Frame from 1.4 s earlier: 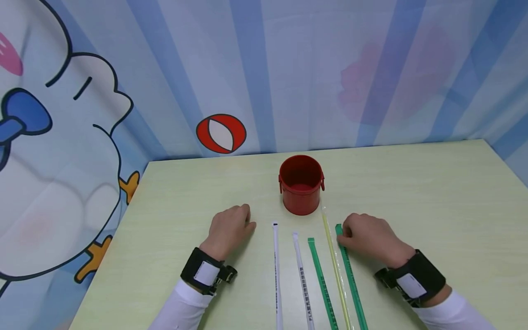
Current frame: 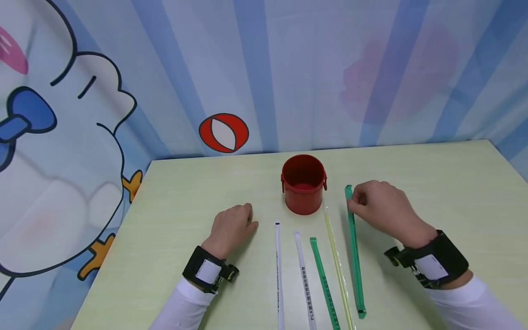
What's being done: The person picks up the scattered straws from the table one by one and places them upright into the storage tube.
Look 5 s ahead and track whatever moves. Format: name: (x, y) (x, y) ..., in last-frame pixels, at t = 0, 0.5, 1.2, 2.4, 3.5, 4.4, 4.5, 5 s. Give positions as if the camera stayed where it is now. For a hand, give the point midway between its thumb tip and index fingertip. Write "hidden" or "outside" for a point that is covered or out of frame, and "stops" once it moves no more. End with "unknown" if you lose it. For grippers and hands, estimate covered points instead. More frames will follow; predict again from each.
green wrapped straw: (355, 251) (352, 237) (348, 209) (349, 165) (343, 132) (332, 146) (331, 148) (330, 152)
right hand: (346, 203) (346, 192) (347, 171) (354, 134) (356, 109) (342, 126) (340, 128) (336, 135)

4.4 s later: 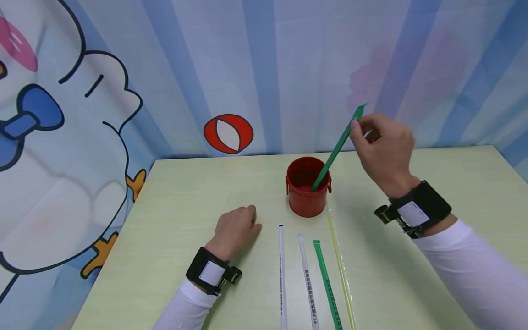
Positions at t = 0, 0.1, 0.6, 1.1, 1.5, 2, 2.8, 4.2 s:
green wrapped straw: (337, 148) (336, 150) (335, 154) (334, 156) (312, 153) stops
right hand: (348, 128) (346, 130) (342, 137) (340, 140) (340, 142) (339, 165) (349, 210) (347, 219)

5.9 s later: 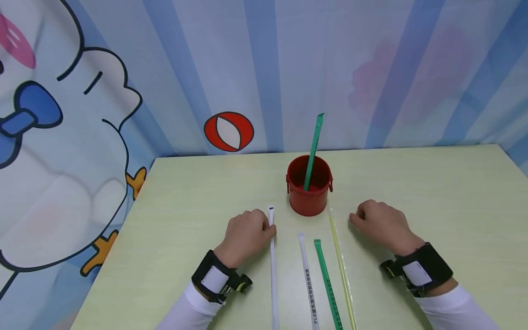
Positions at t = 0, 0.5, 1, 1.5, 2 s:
thin white wrapped straw: (274, 269) (272, 251) (272, 232) (269, 204) (268, 182)
left hand: (269, 228) (265, 213) (263, 198) (256, 178) (253, 161)

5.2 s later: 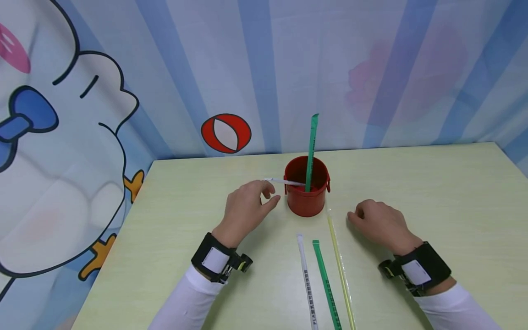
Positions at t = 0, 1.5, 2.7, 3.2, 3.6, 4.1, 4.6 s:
yellow wrapped straw: (341, 272) (341, 272) (345, 272) (346, 271) (349, 264) (354, 254) (357, 236)
left hand: (275, 194) (267, 223) stops
right hand: (348, 217) (342, 220) (333, 241) (336, 237) (341, 229) (346, 217) (351, 202)

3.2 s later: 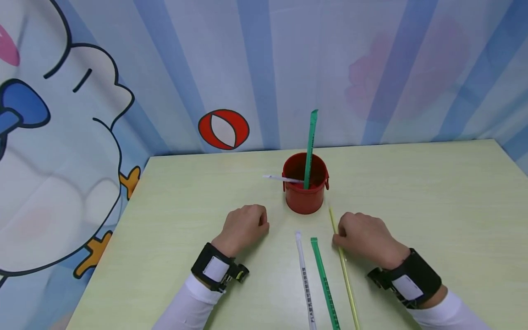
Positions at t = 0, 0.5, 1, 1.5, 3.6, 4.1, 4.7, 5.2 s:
yellow wrapped straw: (344, 269) (347, 262) (352, 252) (356, 234) (363, 107) (337, 129) (330, 140) (328, 143)
right hand: (334, 235) (339, 227) (345, 215) (350, 200) (357, 110) (334, 128) (326, 140) (324, 142)

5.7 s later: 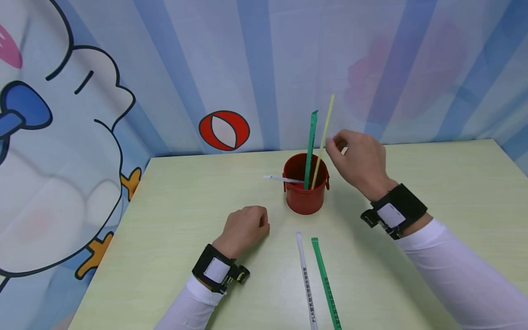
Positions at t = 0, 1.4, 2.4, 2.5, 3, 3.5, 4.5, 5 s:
white wrapped straw with bold print: (307, 283) (307, 283) (307, 283) (307, 283) (307, 283) (306, 284) (327, 256) (338, 241)
green wrapped straw: (327, 285) (327, 285) (327, 285) (327, 285) (327, 285) (327, 285) (334, 289) (339, 291)
left hand: (265, 222) (266, 222) (273, 221) (278, 222) (298, 241) (301, 260) unknown
right hand: (325, 145) (352, 204) (351, 211) stops

